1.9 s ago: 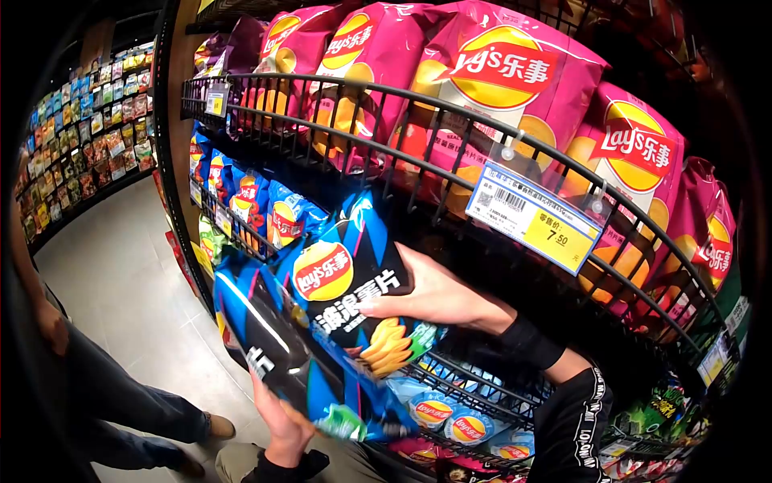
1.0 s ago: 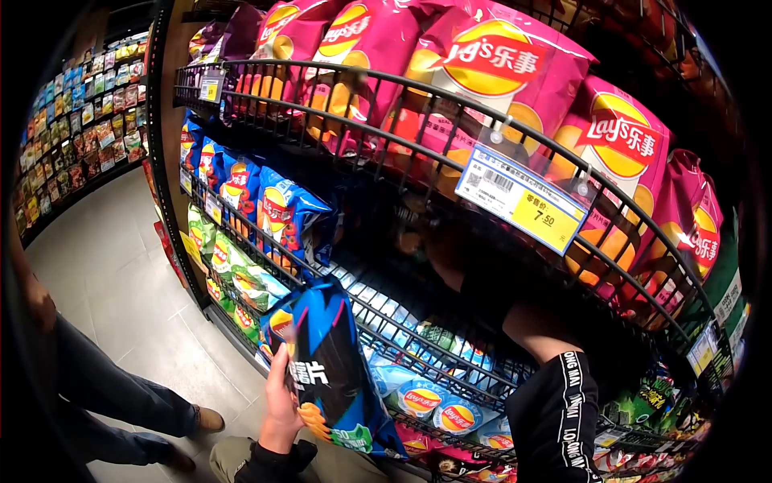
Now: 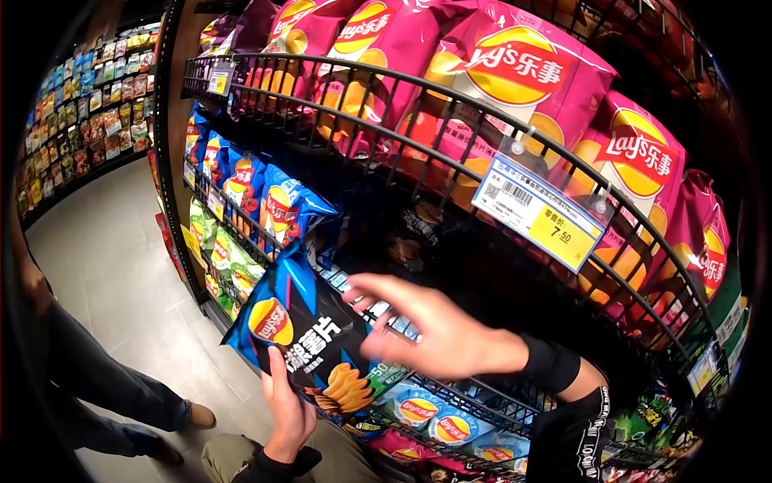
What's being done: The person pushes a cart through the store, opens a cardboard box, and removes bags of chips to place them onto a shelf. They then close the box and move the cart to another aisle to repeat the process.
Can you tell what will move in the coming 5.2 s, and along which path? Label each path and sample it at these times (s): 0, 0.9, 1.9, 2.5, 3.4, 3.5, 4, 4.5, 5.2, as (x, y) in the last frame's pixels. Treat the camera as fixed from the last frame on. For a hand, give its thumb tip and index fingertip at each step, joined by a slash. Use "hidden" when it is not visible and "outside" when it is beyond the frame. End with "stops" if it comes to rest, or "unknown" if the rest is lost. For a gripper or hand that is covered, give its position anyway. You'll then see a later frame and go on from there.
blue and black Lay's chip bag: (314, 341) (406, 244) (391, 235) (395, 242) hidden hidden hidden hidden hidden
left hand: (266, 345)/(283, 326) (293, 347)/(311, 316) (307, 343)/(326, 326) (315, 326)/(335, 336) unknown
right hand: (366, 343)/(356, 279) (418, 247)/(433, 227) (387, 249)/(401, 237) (430, 284)/(431, 273) unknown

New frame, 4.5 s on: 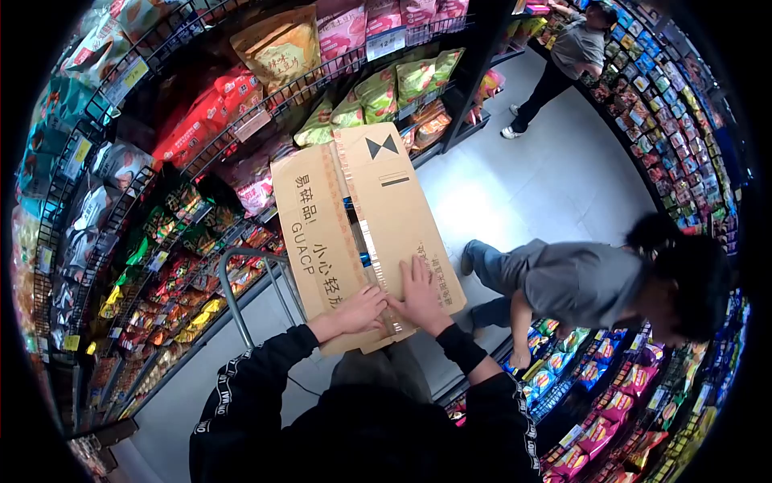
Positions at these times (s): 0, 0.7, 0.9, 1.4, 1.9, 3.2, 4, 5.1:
cardboard box with printed flaps: (364, 235) (363, 244) (365, 246) (370, 255) (377, 261) (374, 266) (374, 274) (379, 270)
left hand: (382, 326)/(382, 299) (390, 341)/(393, 333) (392, 345)/(396, 338) (392, 339)/(394, 332) (388, 332)/(403, 324) (389, 350)/(398, 341) stops
right hand: (390, 294)/(404, 260) (391, 296)/(403, 270) (391, 294)/(403, 269) (422, 315)/(428, 310) (403, 333)/(393, 338) (393, 340)/(392, 342) (387, 341)/(388, 344) (402, 338)/(396, 342)

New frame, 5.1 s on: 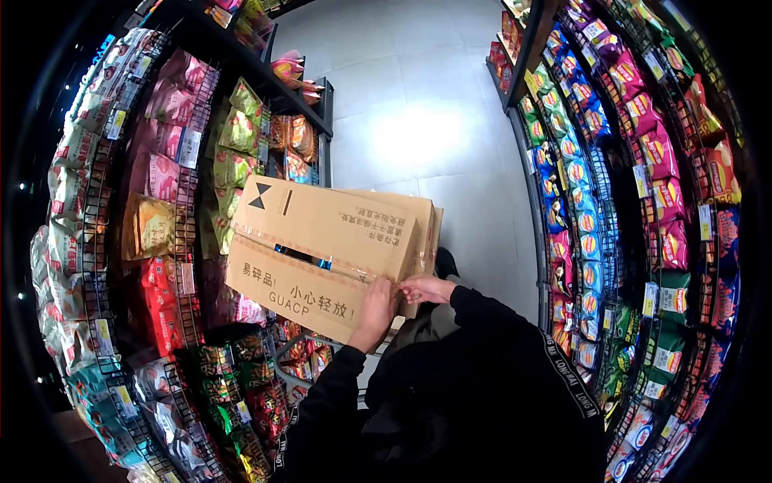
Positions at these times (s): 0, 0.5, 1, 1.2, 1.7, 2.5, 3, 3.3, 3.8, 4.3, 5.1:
cardboard box with printed flaps: (326, 260) (323, 257) (324, 260) (322, 263) (319, 262) (318, 263) (297, 266) (287, 266) (291, 256) (287, 260) (290, 265)
left hand: (392, 297)/(388, 286) (393, 296)/(390, 286) (390, 298)/(389, 290) (388, 300)/(387, 292) (386, 299)/(385, 291) (385, 303)/(382, 292) (364, 332)/(354, 330) (355, 332)/(347, 330) (356, 339)/(351, 339) (326, 285)/(305, 275) (292, 289)/(273, 287)
right hand: (401, 279)/(402, 287) (401, 287)/(406, 290) (398, 292)/(404, 296) (396, 295)/(402, 298) (403, 287)/(405, 293) (394, 315)/(402, 315) (357, 288)/(360, 267) (341, 272)/(319, 246) (368, 179)/(347, 154) (334, 181)/(299, 173) (313, 202)/(301, 180)

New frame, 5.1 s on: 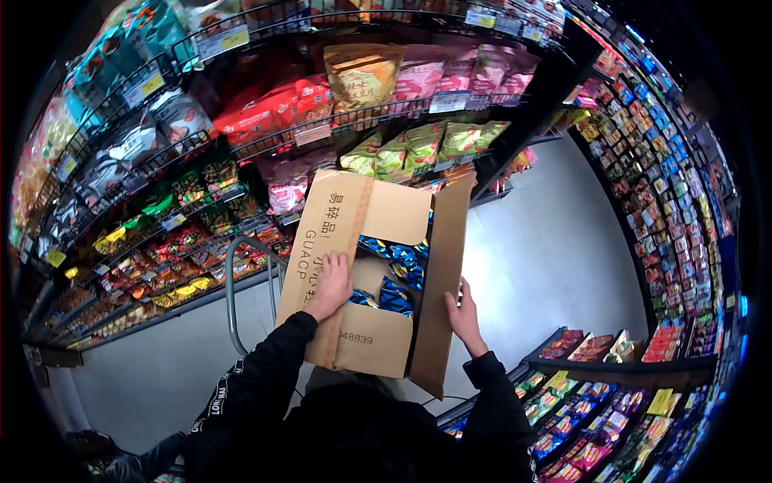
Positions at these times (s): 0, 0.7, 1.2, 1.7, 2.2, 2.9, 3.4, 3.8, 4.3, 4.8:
cardboard box with printed flaps: (376, 275) (402, 284) (421, 280) (390, 274) (413, 246) (424, 256) (403, 258) stops
left hand: (347, 276)/(343, 256) (406, 329)/(396, 318) (456, 353)/(449, 338) (449, 350)/(440, 344) (446, 371)/(444, 370) (478, 222)/(457, 215) (442, 207)/(430, 212) (443, 218)/(426, 215) stops
right hand: (448, 291)/(463, 270) (430, 311)/(448, 275) (467, 263)/(469, 246) (449, 207)/(441, 187) (462, 201)/(456, 197) (436, 209)/(434, 204) (425, 210)/(425, 209) (427, 209)/(427, 208) (426, 206)/(423, 204) (415, 200)/(414, 200)

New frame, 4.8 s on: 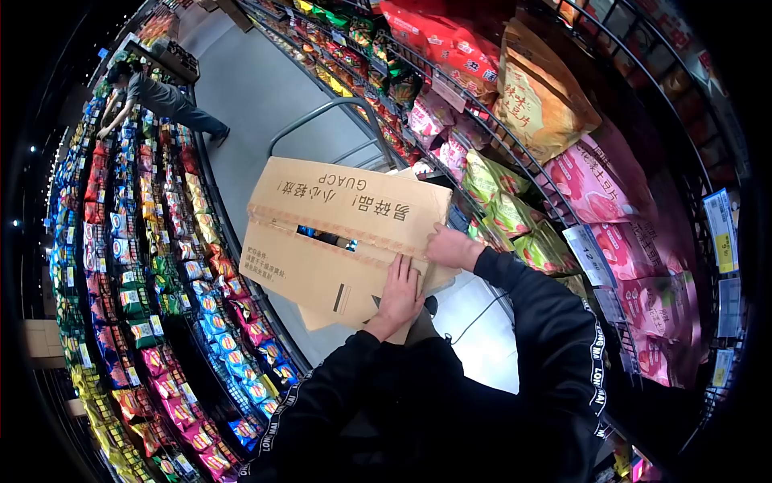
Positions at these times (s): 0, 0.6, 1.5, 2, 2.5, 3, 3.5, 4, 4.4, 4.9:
cardboard box with printed flaps: (345, 242) (340, 241) (319, 250) (303, 262) (295, 280) (295, 283) (310, 261) (314, 256) (311, 249) (297, 255)
bunch of blue and black chip bags: (327, 258) (327, 258) (327, 258) (327, 258) (327, 258) (327, 258) (327, 258) (327, 258) (327, 258) (308, 267)
left hand: (422, 290)/(416, 269) (422, 287)/(411, 264) (384, 388)/(370, 355) (312, 382)/(302, 354) (318, 387)/(307, 353) (324, 374)/(318, 353) (293, 324)/(292, 307) (299, 282)/(289, 258) (292, 278)/(294, 268) (269, 265)/(264, 253)
right hand: (436, 251)/(438, 251) (435, 248)/(439, 246) (454, 138)/(451, 137) (459, 137)/(450, 131) (414, 248)/(425, 207) (334, 361)/(327, 339) (342, 345)/(340, 324) (338, 334)/(338, 312) (340, 301)/(320, 269) (332, 270)/(319, 258)

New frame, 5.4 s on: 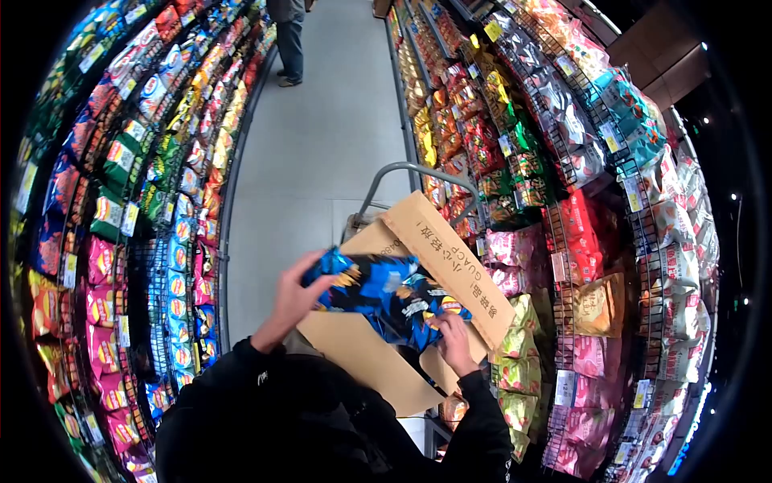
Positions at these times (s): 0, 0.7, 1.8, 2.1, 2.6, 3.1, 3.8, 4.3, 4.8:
bunch of blue and black chip bags: (386, 299) (268, 411) (187, 461) (172, 440) (190, 413) (176, 428) (171, 431) (172, 436) (161, 421)
blue and black Lay's chip bag: hidden hidden hidden hidden (141, 302) (151, 359) hidden hidden hidden
left hand: (331, 274)/(330, 255) (226, 363)/(220, 340) (161, 438)/(158, 416) (171, 386)/(176, 374) (163, 378)/(168, 367) (155, 399)/(159, 388) (160, 405)/(170, 400) (154, 402)/(166, 396) (134, 390)/(138, 375)
right hand: (444, 335)/(435, 318) (292, 448)/(268, 452) outside/(177, 476) (149, 458)/(137, 450) (139, 283)/(143, 281) (142, 343)/(149, 334) (148, 357)/(149, 353) (149, 349)/(146, 342) (147, 404)/(132, 390)

